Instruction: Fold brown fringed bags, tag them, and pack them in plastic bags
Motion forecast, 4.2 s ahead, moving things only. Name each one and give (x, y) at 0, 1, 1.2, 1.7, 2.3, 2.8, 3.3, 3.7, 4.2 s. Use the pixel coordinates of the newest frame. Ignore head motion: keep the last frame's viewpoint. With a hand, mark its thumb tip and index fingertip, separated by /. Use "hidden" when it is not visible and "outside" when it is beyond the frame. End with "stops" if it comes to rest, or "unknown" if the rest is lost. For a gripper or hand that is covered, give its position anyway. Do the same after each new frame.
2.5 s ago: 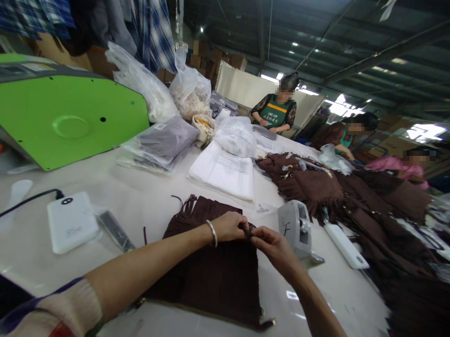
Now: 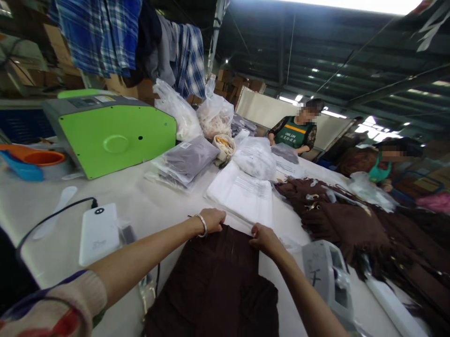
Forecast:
brown fringed bag with wrist strap: (219, 284) (213, 327) (217, 313) (217, 292) (212, 310) (209, 331) (211, 331) (212, 336) (212, 331)
left hand: (220, 230)/(222, 223) (193, 314)/(205, 292) (194, 328)/(202, 309) (210, 234)/(211, 221) (185, 294)/(186, 302) (177, 269)/(193, 264) (167, 285)/(178, 285) (168, 284)/(178, 275) (163, 283)/(171, 284)
right hand: (254, 242)/(251, 235) (249, 326)/(245, 294) (220, 336)/(222, 286) outside/(175, 277) (217, 262)/(213, 248) (191, 282)/(180, 276) (182, 288)/(176, 281) (184, 284)/(178, 288) (186, 288)/(178, 287)

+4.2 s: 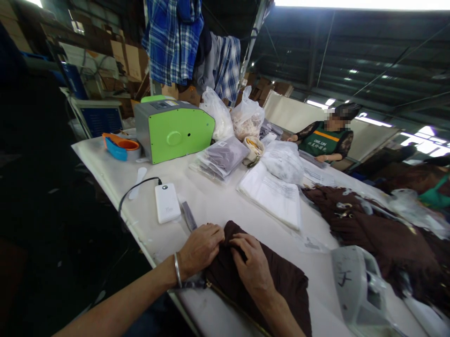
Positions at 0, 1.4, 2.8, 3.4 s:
left hand: (215, 244)/(222, 246) (287, 299)/(292, 296) (288, 287)/(293, 293) (244, 258)/(244, 231)
right hand: (235, 250)/(229, 248) (314, 287)/(306, 284) (304, 310)/(295, 308) (280, 298)/(289, 266)

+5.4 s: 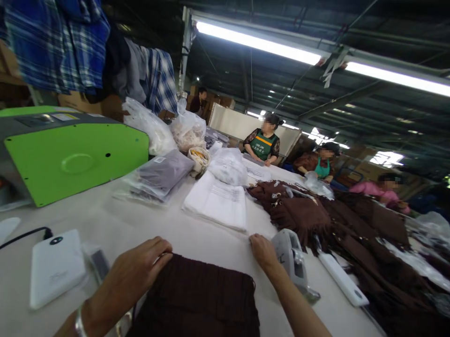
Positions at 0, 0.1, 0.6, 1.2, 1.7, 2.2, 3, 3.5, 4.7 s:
brown fringed bag with wrist strap: (199, 301) (199, 299) (204, 332) (204, 332) (204, 332) (204, 332) (202, 334) (203, 329) (206, 319)
small translucent paper sheet: (252, 240) (252, 239) (228, 297) (226, 317) (215, 331) (186, 336) (212, 335) (216, 322) (209, 311)
left hand: (171, 254)/(171, 259) (172, 260)/(173, 266) (210, 334)/(213, 315) (184, 307)/(190, 312) outside (177, 333)/(178, 335) (63, 318)/(82, 320) outside (125, 314)/(132, 310)

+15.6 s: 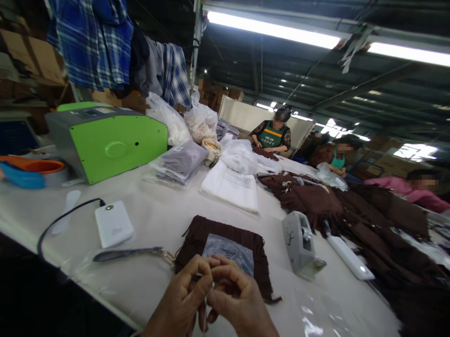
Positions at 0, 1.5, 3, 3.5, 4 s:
brown fringed bag with wrist strap: (225, 256) (230, 257) (218, 252) (224, 245) (220, 243)
brown hang tag with white string: (203, 316) (159, 318) (167, 296) (171, 284) (172, 285)
left hand: (213, 274)/(208, 287) (168, 272)/(171, 266) (161, 260)/(159, 287) (166, 268)/(176, 262) (159, 262)/(169, 254)
right hand: (207, 296)/(207, 282) (169, 277)/(179, 273) (170, 270)/(173, 279) (170, 258)/(176, 268) (175, 256)/(178, 263)

